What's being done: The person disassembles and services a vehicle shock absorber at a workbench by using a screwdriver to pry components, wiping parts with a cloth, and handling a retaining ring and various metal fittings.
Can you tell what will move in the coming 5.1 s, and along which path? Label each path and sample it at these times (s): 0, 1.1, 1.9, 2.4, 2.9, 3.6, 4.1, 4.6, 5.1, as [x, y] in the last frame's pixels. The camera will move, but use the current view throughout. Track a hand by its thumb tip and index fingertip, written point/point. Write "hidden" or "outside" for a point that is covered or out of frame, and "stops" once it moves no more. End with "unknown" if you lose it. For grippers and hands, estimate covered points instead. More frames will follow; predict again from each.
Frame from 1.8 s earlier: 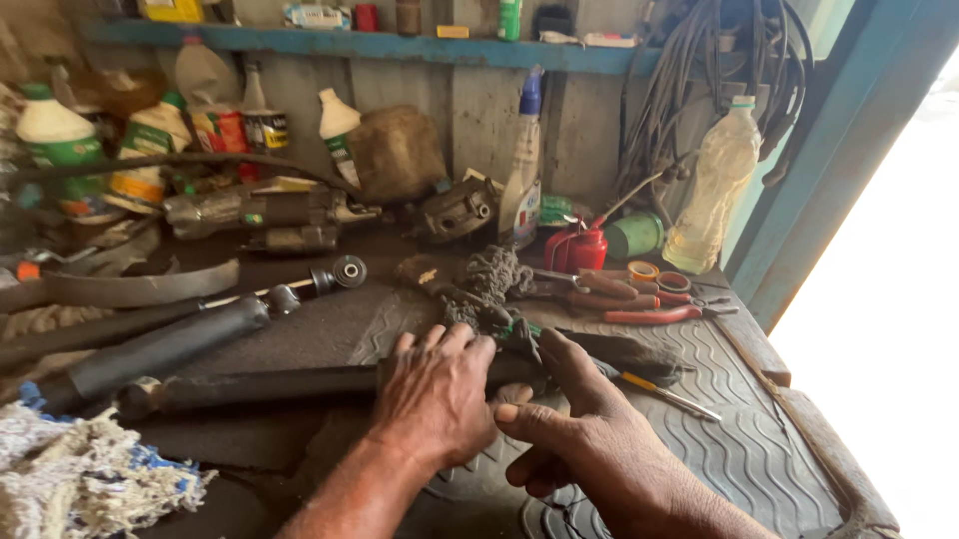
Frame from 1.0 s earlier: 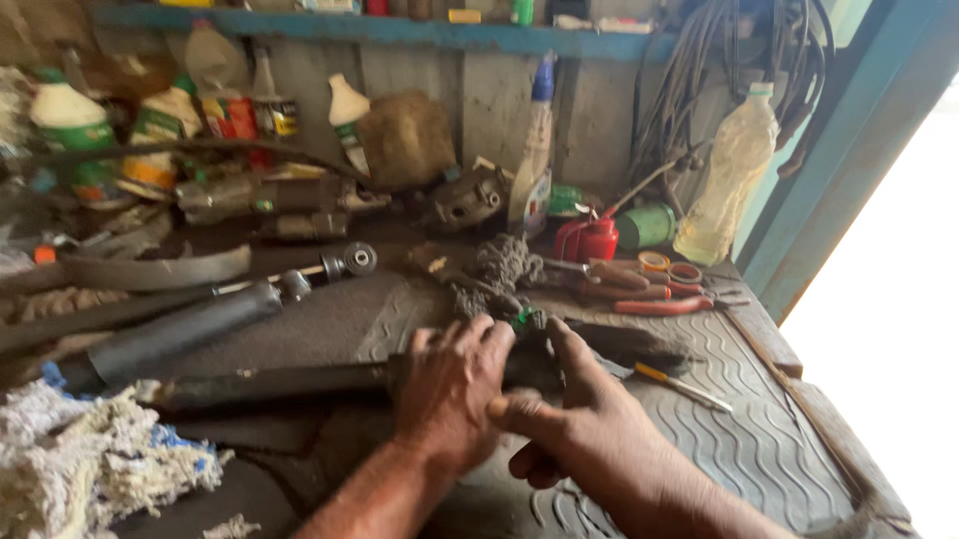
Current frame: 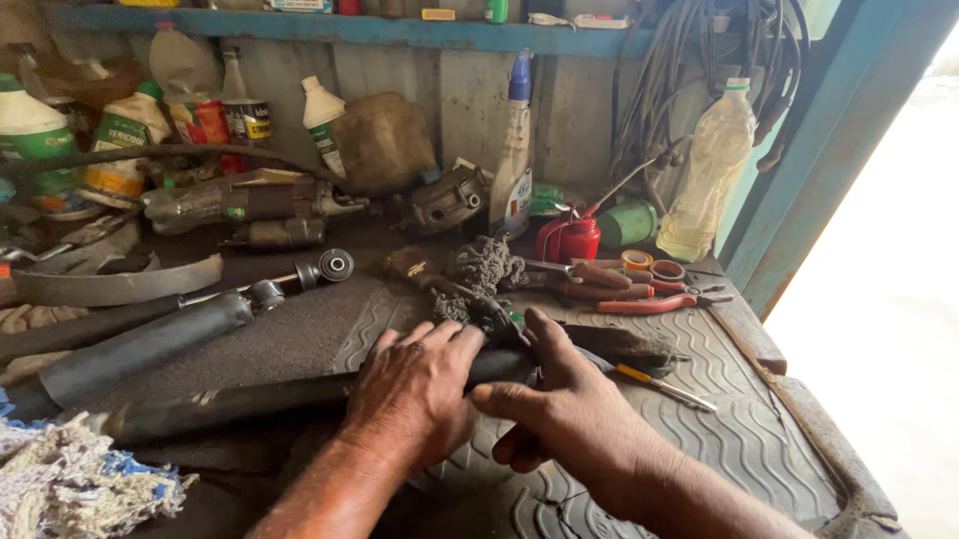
black shock absorber with ring ends: [318, 392] [311, 391] [328, 375] [324, 376] [330, 375] [322, 377] [314, 376] [333, 380] [323, 380]
dark grey cloth: [611, 346] [596, 344] [609, 345] [602, 343] [605, 352] [606, 348] [591, 350] stops
left hand: [468, 393]/[467, 359] [500, 394]/[476, 335] [493, 407]/[483, 335] [488, 407]/[472, 359] [491, 385]/[480, 350] [460, 399]/[469, 348] [498, 394]/[479, 359] [474, 391]/[479, 350] [471, 393]/[478, 343]
right hand: [479, 396]/[514, 323] [465, 415]/[492, 323] [471, 383]/[493, 328] [471, 389]/[489, 325] [454, 406]/[483, 331] [467, 399]/[513, 317] [459, 440]/[502, 337] [468, 392]/[510, 331] [458, 398]/[495, 330]

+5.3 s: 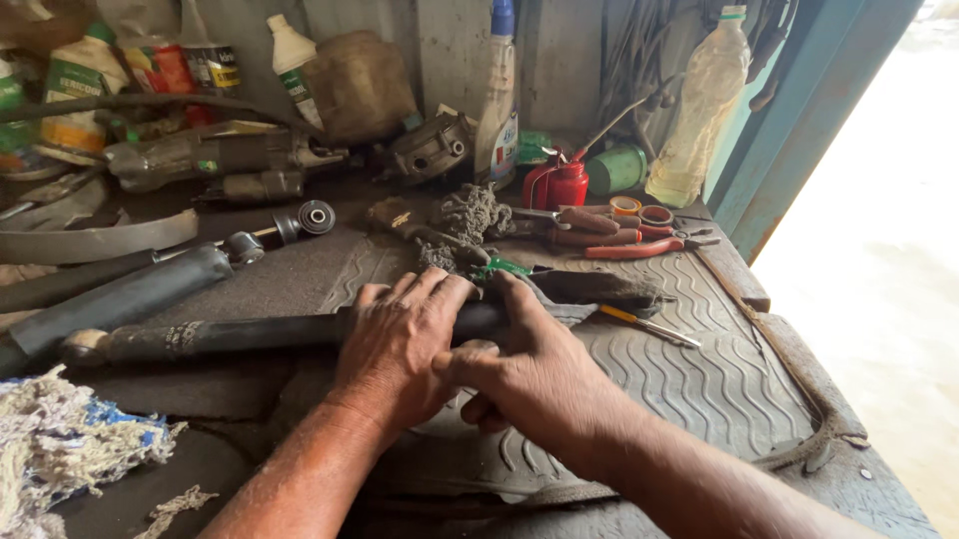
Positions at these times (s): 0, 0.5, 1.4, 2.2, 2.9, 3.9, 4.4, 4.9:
left hand: [493, 339]/[466, 291] [454, 341]/[464, 307] [490, 358]/[466, 289] [474, 349]/[467, 292] [477, 350]/[461, 294] [457, 352]/[433, 290] [471, 359]/[452, 290] [454, 351]/[455, 302]
right hand: [438, 355]/[482, 280] [448, 347]/[488, 287] [446, 398]/[496, 293] [424, 401]/[481, 281] [441, 382]/[496, 279] [453, 351]/[503, 273] [439, 372]/[497, 280] [448, 341]/[505, 270]

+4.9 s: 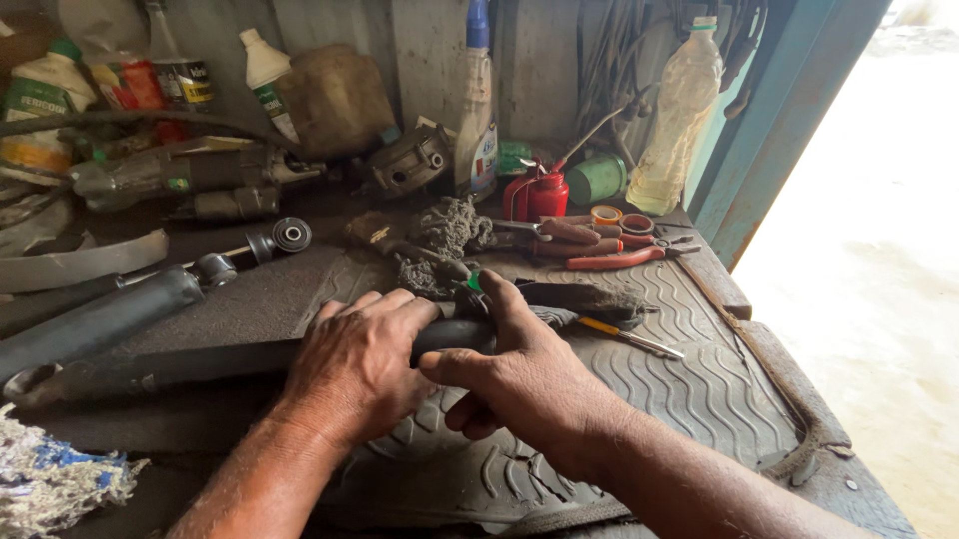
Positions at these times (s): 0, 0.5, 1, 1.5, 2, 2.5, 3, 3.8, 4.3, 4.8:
left hand: [436, 368]/[437, 317] [462, 374]/[443, 313] [463, 372]/[438, 303] [463, 376]/[440, 314] [476, 372]/[440, 309] [441, 370]/[434, 312] [467, 372]/[445, 304] [477, 374]/[458, 310] [478, 375]/[452, 316] [472, 372]/[448, 309]
right hand: [428, 362]/[488, 284] [417, 425]/[481, 312] [430, 407]/[476, 298] [420, 422]/[480, 304] [418, 388]/[473, 297] [419, 370]/[477, 285] [422, 411]/[465, 298] [419, 417]/[467, 301] [431, 408]/[477, 303] [418, 388]/[462, 291]

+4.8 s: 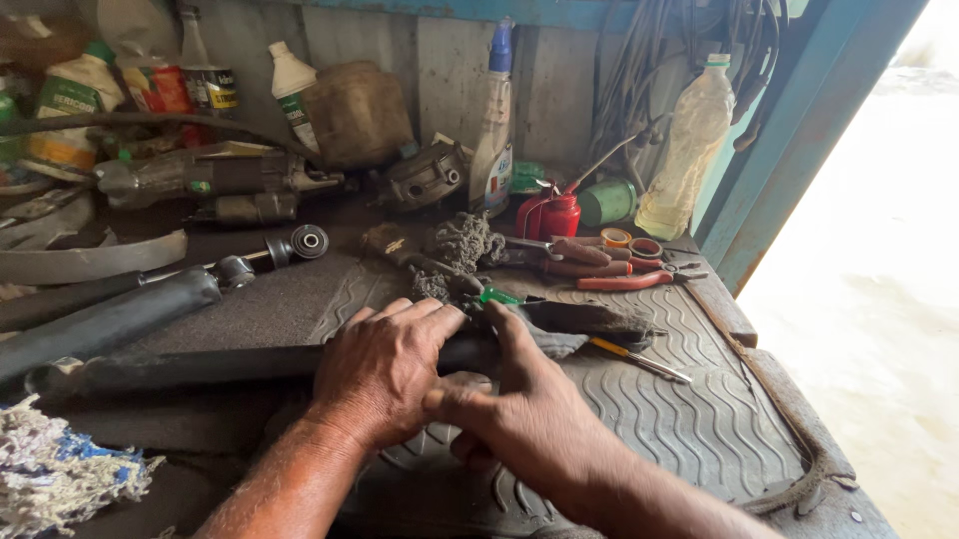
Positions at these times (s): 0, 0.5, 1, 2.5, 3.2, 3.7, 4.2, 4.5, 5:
dark grey cloth: [572, 323] [573, 326] [573, 326] [559, 335] [600, 330] [521, 348] [542, 319] stops
left hand: [478, 387]/[457, 324] [468, 376]/[457, 324] [445, 389]/[443, 333] [480, 403]/[468, 334] [496, 384]/[470, 332] [484, 397]/[469, 330] stops
right hand: [430, 400]/[472, 308] [440, 385]/[475, 310] [436, 398]/[488, 302] [421, 430]/[482, 304] [474, 380]/[510, 329] [504, 365]/[515, 337] [568, 324]/[555, 296] [560, 338]/[548, 292] [562, 346]/[546, 290]

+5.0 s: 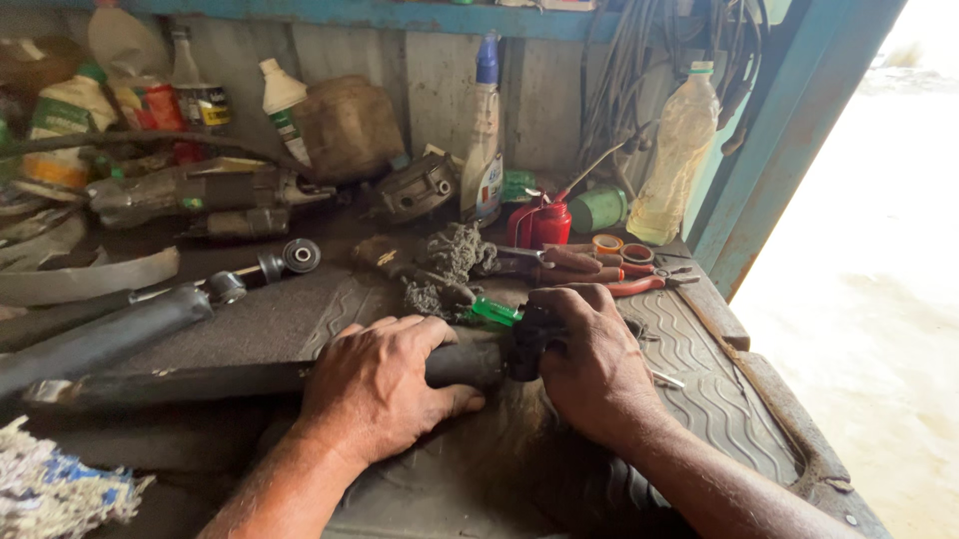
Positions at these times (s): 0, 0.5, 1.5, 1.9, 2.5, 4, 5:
black shock absorber with ring ends: [285, 379] [284, 376] [262, 356] [258, 358] [261, 351] [269, 383] [258, 394]
dark grey cloth: [536, 329] [585, 280] [505, 374] [514, 380] [339, 518] [575, 308] [625, 300]
green-handled screwdriver: [503, 314] [503, 314] [503, 314] [503, 314] [503, 314] [503, 314] [558, 321]
left hand: [479, 402]/[459, 338] [478, 405]/[461, 341] [460, 343]/[427, 281] [456, 341]/[423, 279] [462, 330]/[423, 266] [468, 344]/[439, 337] [427, 274]/[410, 269]
right hand: [557, 351]/[540, 295] [598, 264]/[598, 280] [531, 374]/[537, 353] [456, 503]/[423, 476] outside/[334, 486] [576, 333]/[569, 311] [573, 329]/[564, 316]

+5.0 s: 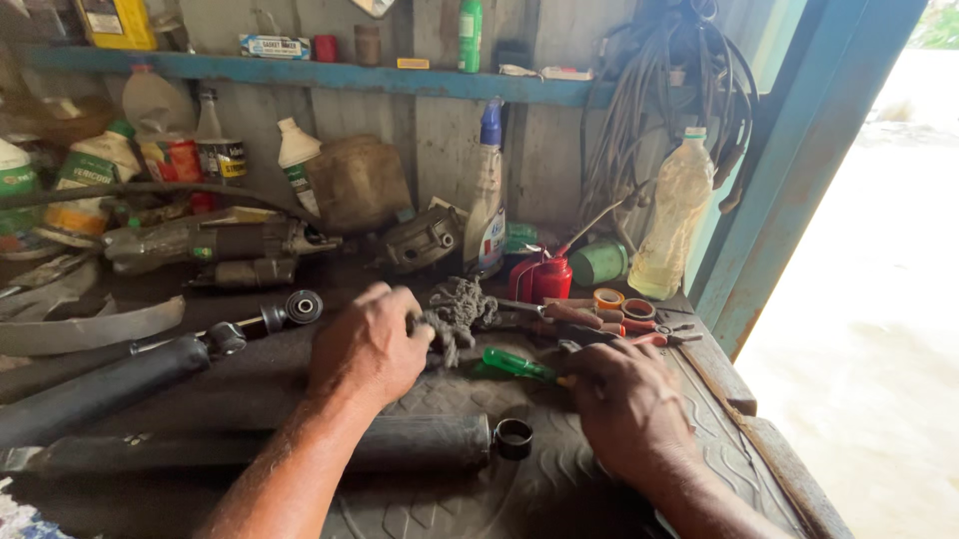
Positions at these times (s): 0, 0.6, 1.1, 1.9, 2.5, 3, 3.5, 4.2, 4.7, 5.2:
black shock absorber with ring ends: [258, 448] [245, 469] [238, 472] [267, 446] stops
green-handled screwdriver: [557, 377] [649, 285] [614, 347] [671, 409] [653, 429] [633, 445] [635, 446] [622, 450] [601, 456] [612, 450]
left hand: [429, 327]/[413, 321] [478, 498]/[464, 435] [470, 509]/[473, 436] [483, 462]/[469, 402] [484, 462]/[470, 411] [486, 463]/[471, 408] [488, 461]/[480, 412] [486, 457]/[476, 412] [479, 461]/[476, 411] [476, 457]/[477, 413]
right hand: [573, 385]/[564, 370] [648, 296]/[644, 299] [551, 383]/[548, 388] [532, 408]/[542, 400] [523, 416]/[544, 410] [513, 419]/[529, 412] [512, 414]/[529, 407] [511, 431]/[527, 422] [510, 417]/[524, 407] [508, 421]/[528, 421]

